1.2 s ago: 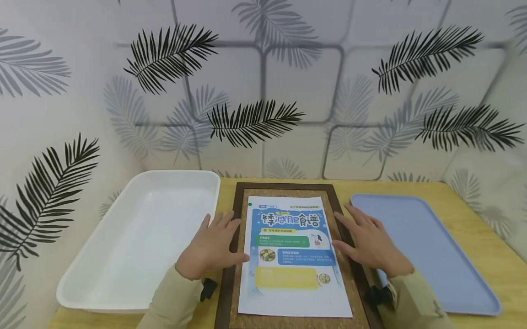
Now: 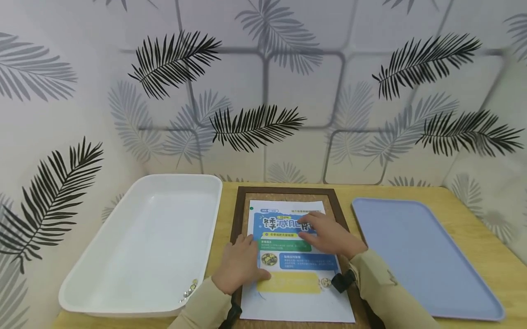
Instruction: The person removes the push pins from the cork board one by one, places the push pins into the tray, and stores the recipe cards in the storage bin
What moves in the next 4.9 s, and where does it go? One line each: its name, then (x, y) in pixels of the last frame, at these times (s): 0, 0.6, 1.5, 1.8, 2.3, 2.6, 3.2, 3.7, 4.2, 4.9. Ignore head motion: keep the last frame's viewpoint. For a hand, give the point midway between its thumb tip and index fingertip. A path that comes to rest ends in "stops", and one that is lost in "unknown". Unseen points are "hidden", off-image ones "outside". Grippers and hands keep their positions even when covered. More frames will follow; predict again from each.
right hand: (297, 224) (279, 220) (270, 213) (262, 209) (255, 206) stops

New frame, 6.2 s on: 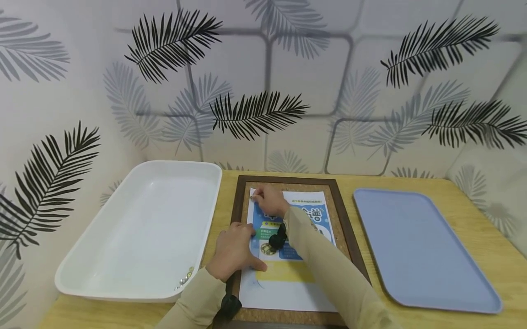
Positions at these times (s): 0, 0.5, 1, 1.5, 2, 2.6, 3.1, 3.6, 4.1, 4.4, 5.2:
green push pin: hidden hidden hidden hidden hidden (365, 223) (380, 228) stops
right hand: (256, 195) (263, 199) (278, 205) (299, 213) (333, 213) (360, 219) (373, 224) (375, 225) (377, 222) (375, 221) (363, 221)

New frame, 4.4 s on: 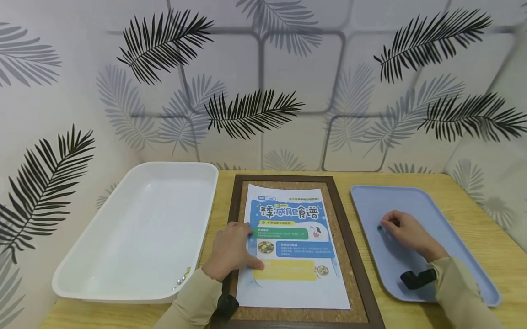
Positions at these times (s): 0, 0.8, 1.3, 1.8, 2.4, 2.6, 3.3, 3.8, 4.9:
colorful printed recipe card: (288, 240) (288, 240) (288, 240) (288, 240) (288, 240) (288, 240) (287, 241) (288, 235) (296, 230)
left hand: (261, 243) (260, 244) (261, 243) (261, 242) (256, 230) (258, 229) (251, 220) (252, 217) (259, 216)
right hand: (373, 218) (360, 217) (351, 217) (334, 223) (329, 227) (328, 226) (322, 224) (328, 219) (328, 215)

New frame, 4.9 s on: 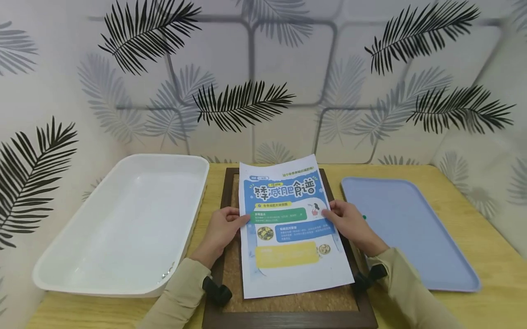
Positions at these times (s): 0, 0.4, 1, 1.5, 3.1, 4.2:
colorful printed recipe card: (287, 223) (287, 223) (268, 224) (231, 213) (134, 204) (147, 228)
left hand: (250, 210) (247, 211) (224, 212) (193, 196) unknown
right hand: (319, 208) (319, 206) (303, 204) (272, 200) (182, 200) (180, 203)

